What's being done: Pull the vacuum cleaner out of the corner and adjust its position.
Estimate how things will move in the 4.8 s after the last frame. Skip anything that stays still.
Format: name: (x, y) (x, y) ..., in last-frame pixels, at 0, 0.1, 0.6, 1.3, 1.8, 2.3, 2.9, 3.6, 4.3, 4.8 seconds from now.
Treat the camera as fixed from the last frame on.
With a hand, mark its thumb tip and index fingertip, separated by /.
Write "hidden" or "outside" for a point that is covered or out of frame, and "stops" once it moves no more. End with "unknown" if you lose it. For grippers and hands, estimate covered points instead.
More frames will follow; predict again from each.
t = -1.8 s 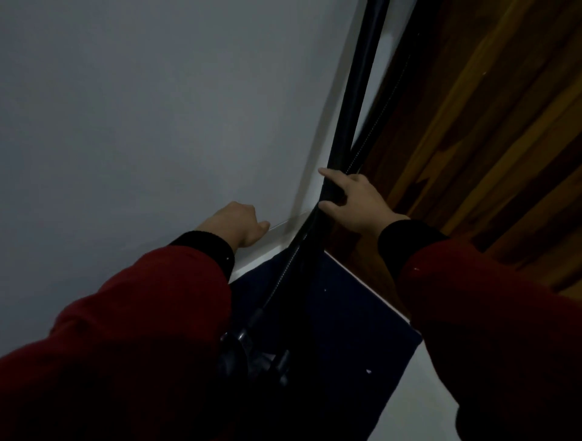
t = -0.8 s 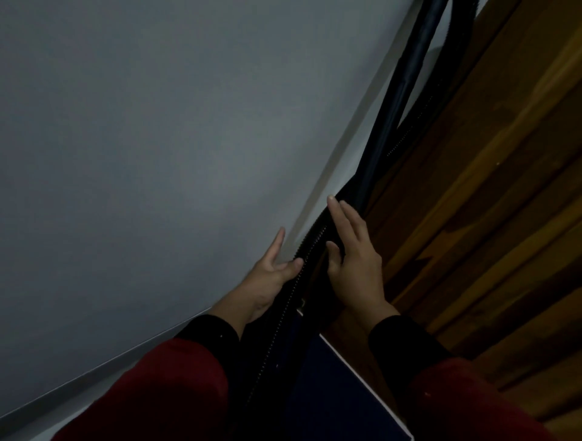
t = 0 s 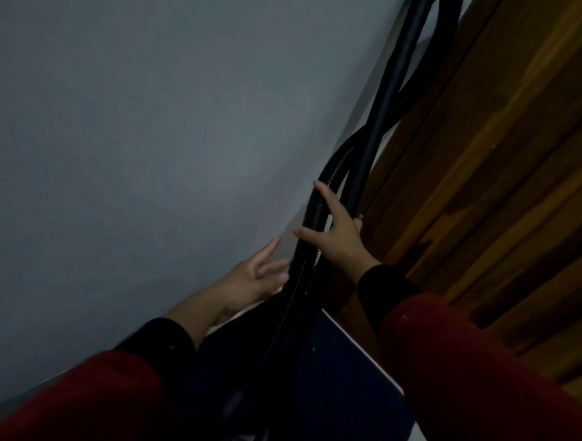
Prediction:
red and black vacuum cleaner with hose and wand: (323, 259) (326, 267) (275, 310) (262, 347) hidden hidden hidden hidden hidden hidden
left hand: (291, 279)/(283, 238) (274, 317)/(271, 275) outside/(192, 436) outside unknown
right hand: (293, 228)/(313, 179) (295, 227)/(316, 178) (244, 261)/(243, 191) (192, 274)/(120, 208) unknown

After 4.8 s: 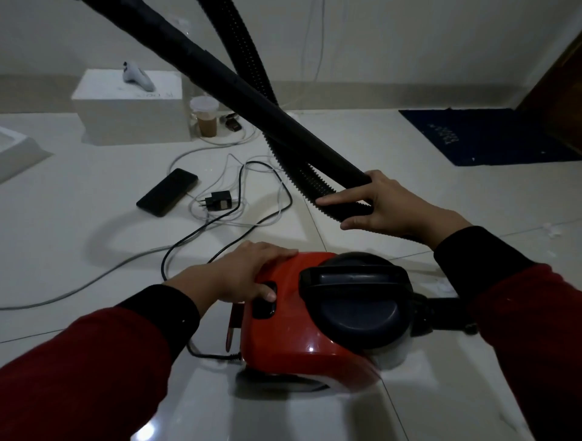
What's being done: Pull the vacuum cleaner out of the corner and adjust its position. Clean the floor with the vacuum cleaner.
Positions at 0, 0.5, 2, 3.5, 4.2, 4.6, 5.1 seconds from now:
red and black vacuum cleaner with hose and wand: (341, 300) (341, 301) outside outside outside outside outside
left hand: (275, 295)/(297, 246) (308, 192)/(324, 144) unknown
right hand: (339, 226)/(315, 193) (335, 237)/(310, 207) (426, 113)/(469, 209) (571, 206)/(581, 234) outside outside outside

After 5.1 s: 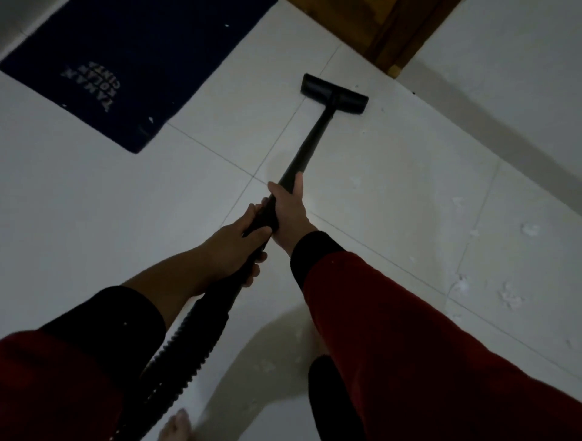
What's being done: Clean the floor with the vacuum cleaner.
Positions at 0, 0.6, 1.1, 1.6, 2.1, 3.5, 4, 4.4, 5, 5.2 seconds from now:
red and black vacuum cleaner with hose and wand: (291, 177) (384, 121) (399, 151) (379, 186) (326, 279) outside outside outside outside outside
left hand: (271, 224)/(262, 195) (372, 147)/(360, 139) (387, 186)/(382, 170) (365, 224)/(357, 206) (300, 346)/(298, 304) outside outside outside outside unknown
right hand: (266, 186)/(294, 172) (355, 130)/(375, 125) (364, 159)/(386, 152) (348, 191)/(374, 179) (296, 279)/(329, 258) outside outside outside outside outside

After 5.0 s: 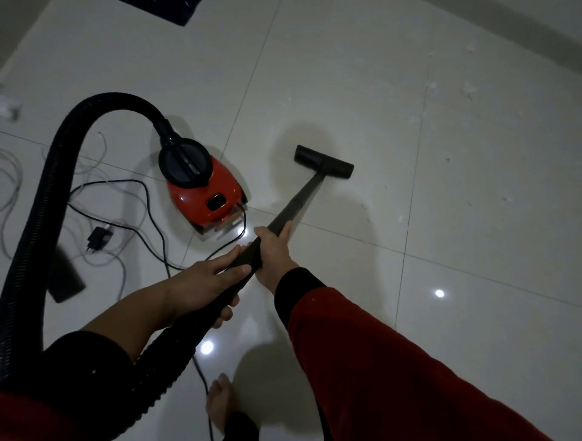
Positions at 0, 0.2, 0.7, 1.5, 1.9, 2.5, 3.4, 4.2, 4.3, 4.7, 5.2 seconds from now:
red and black vacuum cleaner with hose and wand: (281, 221) (262, 241) (247, 307) (327, 265) (361, 187) (377, 107) outside outside outside outside outside
left hand: (252, 265)/(248, 239) (225, 290)/(224, 258) (194, 367)/(206, 320) (310, 316)/(302, 284) (358, 219)/(353, 202) (379, 126)/(362, 117) (384, 5)/(374, 5) outside outside outside outside
right hand: (252, 230)/(287, 220) (234, 246)/(273, 234) (217, 301)/(262, 290) (304, 271)/(330, 259) (339, 199)/(356, 188) (360, 116)/(371, 116) (371, 9)/(381, 12) outside outside outside outside

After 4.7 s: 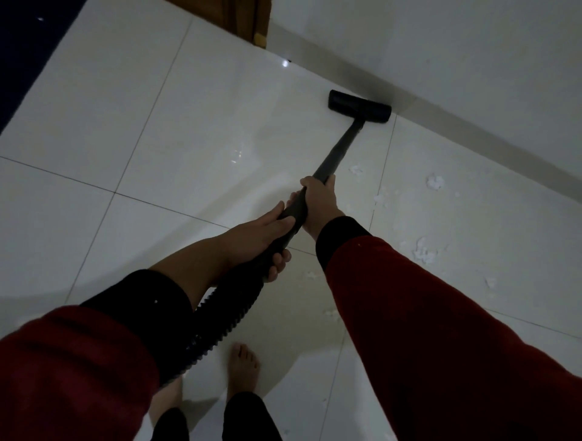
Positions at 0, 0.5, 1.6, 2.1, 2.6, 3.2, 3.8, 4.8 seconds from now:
red and black vacuum cleaner with hose and wand: (323, 173) (329, 205) (304, 408) outside outside outside outside outside
left hand: (296, 216)/(291, 199) (301, 256)/(299, 238) outside outside outside outside outside unknown
right hand: (300, 185)/(323, 173) (306, 215)/(332, 202) (278, 400)/(309, 362) outside outside outside outside outside

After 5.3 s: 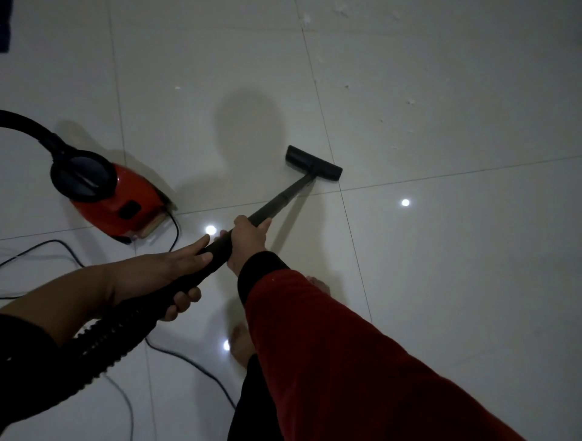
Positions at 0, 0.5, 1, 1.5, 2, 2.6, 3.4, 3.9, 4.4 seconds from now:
red and black vacuum cleaner with hose and wand: (260, 216) (272, 234) (326, 191) (349, 124) (330, 64) outside outside outside outside
left hand: (210, 263)/(227, 229) (236, 270)/(238, 249) (308, 218)/(303, 206) (347, 148)/(335, 140) (327, 80)/(317, 76) outside outside outside outside
right hand: (235, 221)/(268, 213) (247, 237)/(280, 231) (308, 200)/(330, 193) (332, 137)/(345, 129) (314, 80)/(328, 75) (289, 9)/(303, 5) outside outside outside

